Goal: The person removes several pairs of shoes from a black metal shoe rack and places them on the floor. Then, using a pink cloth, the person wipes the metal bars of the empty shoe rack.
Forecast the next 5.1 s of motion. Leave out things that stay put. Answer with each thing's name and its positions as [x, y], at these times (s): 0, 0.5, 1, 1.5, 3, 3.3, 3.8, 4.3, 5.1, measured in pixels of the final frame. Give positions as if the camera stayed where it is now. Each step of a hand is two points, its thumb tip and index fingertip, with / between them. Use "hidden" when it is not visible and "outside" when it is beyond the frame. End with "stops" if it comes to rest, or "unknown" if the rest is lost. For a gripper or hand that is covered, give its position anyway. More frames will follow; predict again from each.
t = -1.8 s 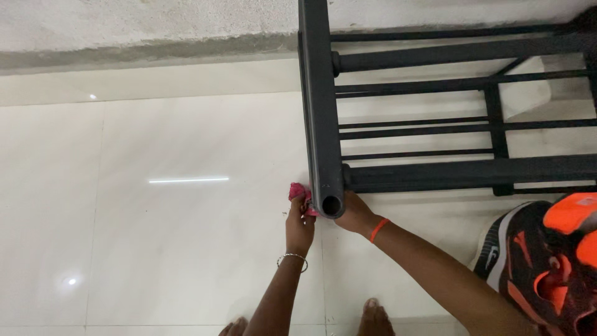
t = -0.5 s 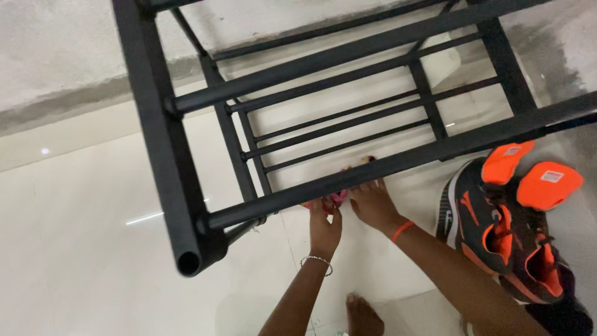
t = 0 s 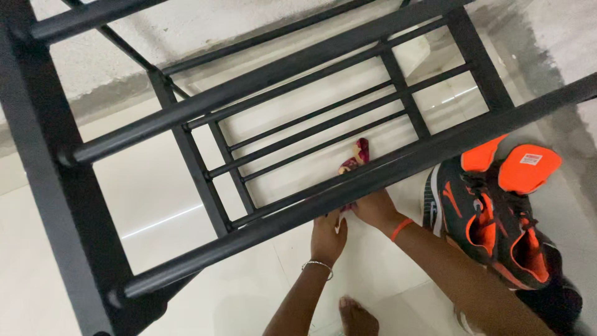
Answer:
pink patterned cloth: [354, 168] [376, 162] [359, 152] [238, 237] [209, 231] [221, 225] [240, 213] [244, 226] [245, 225]
left hand: [344, 222]/[342, 208] [364, 204]/[356, 185] [336, 210]/[328, 191] [258, 253]/[247, 237] [217, 244]/[208, 229] [231, 242]/[222, 224] [236, 233]/[240, 221] [237, 225]/[239, 219] [216, 236]/[224, 217]
right hand: [351, 200]/[344, 180] [386, 165]/[388, 148] [358, 177]/[360, 158] [277, 221]/[275, 200] [229, 242]/[228, 240] [245, 246]/[244, 238] [253, 229]/[249, 215] [253, 235]/[251, 218] [274, 222]/[271, 210]

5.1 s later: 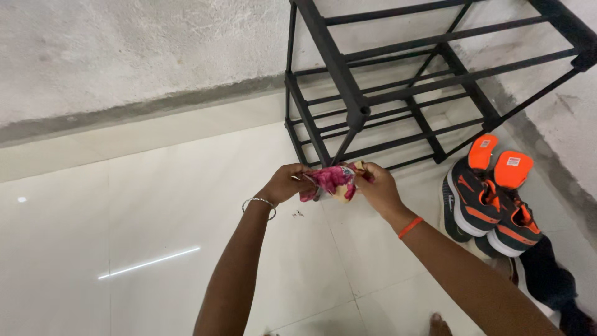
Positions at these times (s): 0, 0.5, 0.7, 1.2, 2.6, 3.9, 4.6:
pink patterned cloth: [332, 180] [335, 152] [337, 154] [321, 172] [350, 153] [451, 139] [408, 139]
left hand: [311, 187]/[316, 176] [319, 147]/[307, 115] [319, 138]/[315, 113] [315, 168]/[314, 159] [338, 204]/[338, 194] [366, 185]/[367, 153] [366, 193]/[368, 182]
right hand: [355, 177]/[351, 171] [351, 145]/[346, 135] [351, 143]/[349, 125] [328, 185]/[326, 173] [338, 185]/[329, 169] [445, 151]/[446, 132] [411, 149]/[407, 133]

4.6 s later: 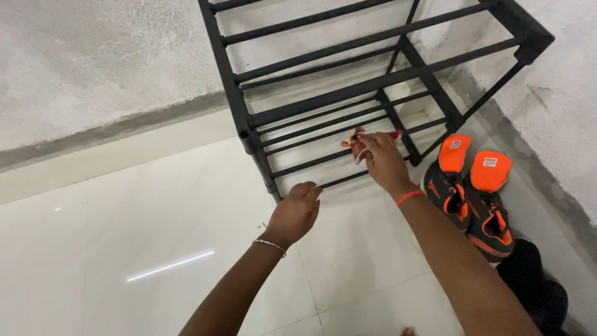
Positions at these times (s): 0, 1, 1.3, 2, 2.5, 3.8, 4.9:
pink patterned cloth: [364, 145] [291, 183] [289, 187] [282, 198] [273, 184] [284, 207] [283, 215]
left hand: [317, 205]/[320, 194] [267, 197]/[275, 203] [274, 197]/[280, 203] [246, 187]/[252, 196] [255, 169]/[251, 166] [276, 197]/[278, 197] [282, 205]/[285, 202]
right hand: [369, 155]/[362, 138] [286, 198]/[284, 191] [285, 201]/[280, 201] [308, 182]/[305, 177] [279, 183]/[280, 165] [286, 205]/[283, 193] [288, 218]/[283, 215]

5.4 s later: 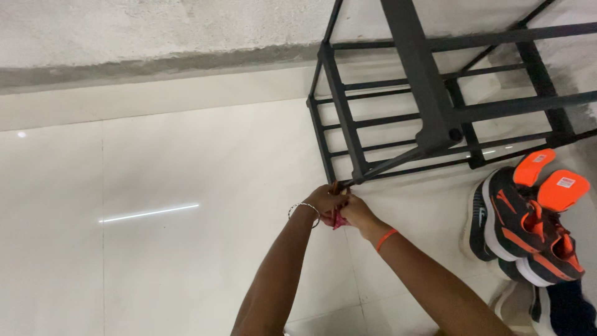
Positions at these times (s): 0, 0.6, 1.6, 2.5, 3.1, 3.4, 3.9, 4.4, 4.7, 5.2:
pink patterned cloth: [336, 213] [320, 191] [330, 176] [335, 155] [328, 150] [324, 143] [335, 150] [326, 133] [319, 110] [317, 114]
left hand: [346, 196]/[340, 198] [312, 189]/[307, 180] [321, 185]/[323, 187] [329, 163]/[331, 151] [337, 182]/[341, 167] [331, 162]/[331, 147] [339, 170]/[334, 157] [327, 146]/[325, 131] [327, 127]/[318, 106] [324, 135]/[318, 114]
right hand: [343, 212]/[335, 200] [355, 226]/[353, 211] [364, 184]/[361, 178] [325, 201]/[326, 188] [311, 240]/[311, 239] [315, 242]/[313, 242] [330, 218]/[337, 201] [317, 204]/[329, 175] [318, 200]/[326, 174] [321, 217]/[324, 195]

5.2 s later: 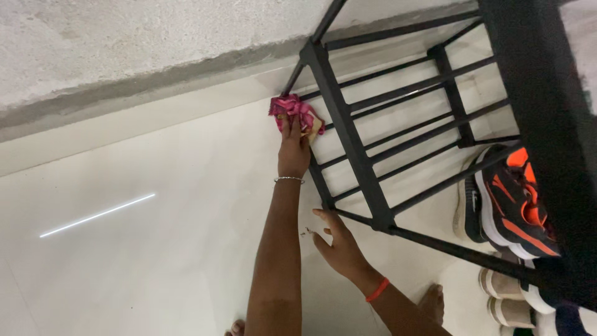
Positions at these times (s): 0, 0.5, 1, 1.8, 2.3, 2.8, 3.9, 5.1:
pink patterned cloth: [296, 115] [311, 145] [312, 171] [326, 171] [311, 181] [320, 176] [312, 185] [305, 187]
left hand: [305, 138]/[296, 116] [318, 176]/[314, 154] [317, 187]/[320, 182] [292, 177]/[293, 175] [295, 189]/[291, 186] [307, 188]/[309, 183] [303, 188]/[299, 184] [296, 178]/[291, 182]
right hand: [314, 236]/[314, 211] [337, 240]/[333, 229] [335, 178]/[331, 168] [343, 172]/[344, 169] [326, 198]/[322, 184] [328, 199]/[325, 190] [324, 198]/[317, 188] [279, 207]/[282, 202]

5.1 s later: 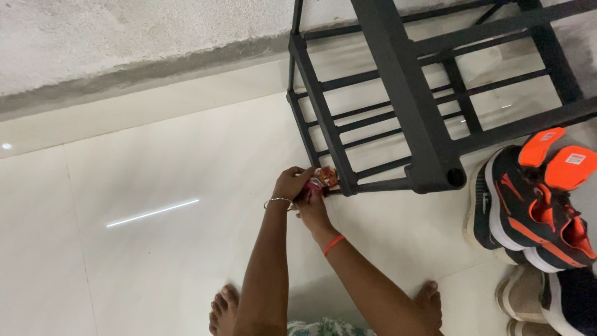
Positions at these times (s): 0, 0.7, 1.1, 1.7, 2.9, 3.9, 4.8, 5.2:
pink patterned cloth: [320, 180] [312, 157] [310, 152] [306, 135] [297, 138] [343, 160] [333, 175] [367, 171]
left hand: [311, 170]/[307, 175] [325, 183]/[326, 165] [311, 167]/[308, 158] [309, 157]/[305, 137] [304, 157]/[297, 140] [313, 164]/[311, 169] [314, 214]/[313, 219] [371, 228]/[365, 226]
right hand: [295, 198]/[298, 194] [298, 202]/[296, 194] [287, 213]/[291, 202] [288, 221]/[287, 218] [286, 212]/[288, 215] [343, 162]/[339, 163] [334, 194]/[333, 182] [366, 187]/[365, 171]

